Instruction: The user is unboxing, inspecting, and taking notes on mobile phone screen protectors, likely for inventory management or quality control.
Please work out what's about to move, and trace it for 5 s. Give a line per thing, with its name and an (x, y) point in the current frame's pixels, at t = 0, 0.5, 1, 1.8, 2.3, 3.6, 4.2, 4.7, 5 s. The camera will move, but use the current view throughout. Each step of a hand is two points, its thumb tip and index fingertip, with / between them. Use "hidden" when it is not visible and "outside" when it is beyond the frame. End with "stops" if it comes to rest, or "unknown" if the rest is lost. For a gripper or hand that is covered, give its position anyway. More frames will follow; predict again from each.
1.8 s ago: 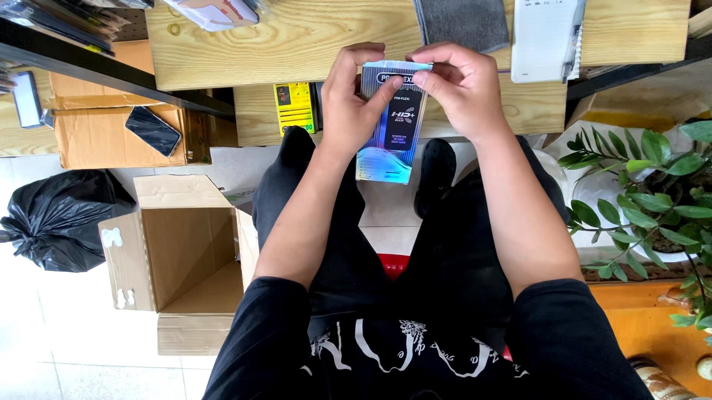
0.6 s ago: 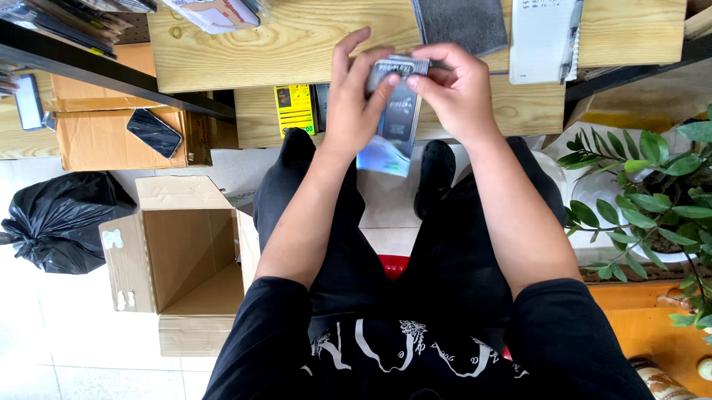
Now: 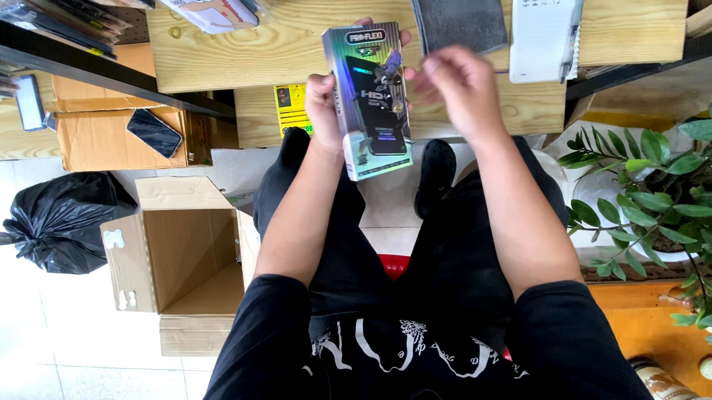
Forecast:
holographic Pro-Flexi screen protector box: (369, 100) (379, 79) (397, 52) (374, 50) (368, 47) stops
small white spiral notebook: (545, 34) (545, 34) (545, 34) (547, 28) (443, 107) (413, 130) (403, 135) (404, 140) (411, 143)
clear pen with grey grip: (571, 41) (571, 41) (571, 41) (574, 30) (473, 120) (424, 98) (431, 141) (439, 145) (431, 146)
left hand: (335, 78)/(371, 21) (336, 68)/(360, 32) (377, 59)/(374, 71) (353, 70)/(342, 40) (400, 80)/(444, 79) (389, 119)/(428, 112) (381, 126)/(412, 121) (381, 127)/(419, 122) (386, 138)/(424, 131)
right hand: (431, 64)/(423, 68) (404, 100)/(403, 97) (443, 59)/(454, 39) (556, 74)/(559, 62) (488, 147)/(481, 134) (464, 118)/(436, 84) (398, 132)/(416, 124) (413, 135)/(414, 137) (400, 135)/(413, 134)

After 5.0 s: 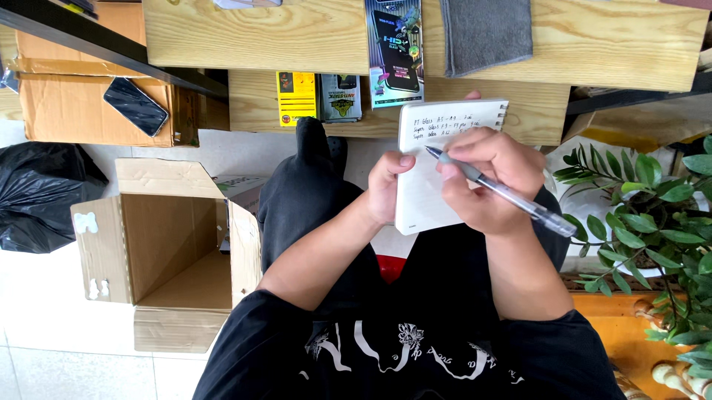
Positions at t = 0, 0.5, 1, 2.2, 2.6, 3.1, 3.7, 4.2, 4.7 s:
clear pen with grey grip: (500, 190) (484, 192) (480, 193) (479, 192) (481, 192) (488, 194) (495, 192) stops
left hand: (413, 152)/(454, 149) (407, 151)/(451, 147) (406, 156)/(449, 147) (394, 125)/(458, 145) (396, 125)/(458, 140) (397, 129)/(459, 147) (397, 130)/(464, 138) stops
right hand: (442, 159)/(453, 158) (437, 159)/(447, 164) (435, 161)/(443, 163) (434, 155)/(442, 164) (437, 153)/(446, 165) (441, 153)/(453, 172) (450, 147)/(463, 170) (449, 147)/(462, 168) (452, 141)/(465, 167)

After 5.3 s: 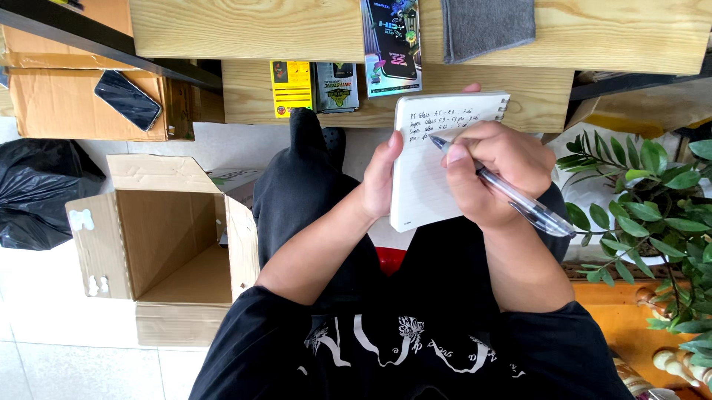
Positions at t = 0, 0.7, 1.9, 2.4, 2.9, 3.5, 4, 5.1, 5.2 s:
holographic Pro-Flexi screen protector box: (390, 34) (390, 34) (390, 34) (386, 32) (445, 50) (428, 30) (414, 10) (423, 26) (423, 26)
small white spiral notebook: (445, 160) (445, 160) (357, 94) (315, 76) (342, 90) (343, 95) (358, 101) (430, 143) (427, 141)
clear pen with grey grip: (502, 186) (503, 188) (499, 110) (435, 80) (455, 88) (455, 75) (450, 72) (490, 166) (491, 164)
left hand: (399, 125)/(465, 129) (396, 123)/(464, 124) (300, 92)/(352, 22) (252, 76)/(287, 1) (271, 95)/(329, 5) (273, 89)/(347, 11) (298, 85)/(372, 18) (379, 82)/(439, 57) (341, 102)/(384, 82)
right hand: (451, 135)/(469, 166) (453, 137)/(468, 163) (497, 56)/(492, 42) (405, 86)/(432, 72) (425, 89)/(445, 57) (434, 89)/(445, 67) (432, 78)/(445, 72) (438, 125)/(451, 139) (442, 120)/(454, 140)

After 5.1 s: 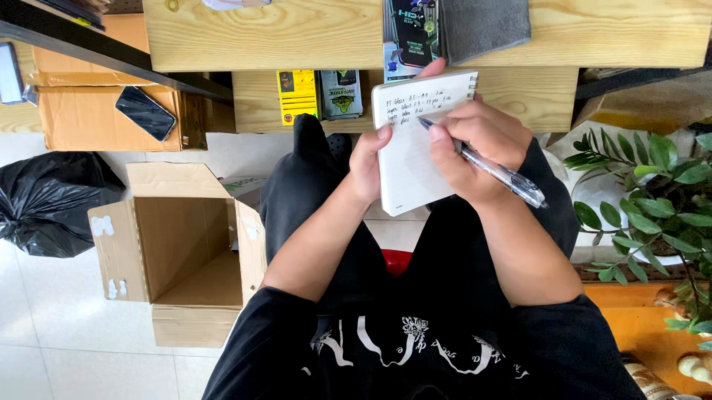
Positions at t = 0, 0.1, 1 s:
left hand: (373, 85)/(430, 60) (341, 107)/(382, 86) (384, 119)/(441, 65)

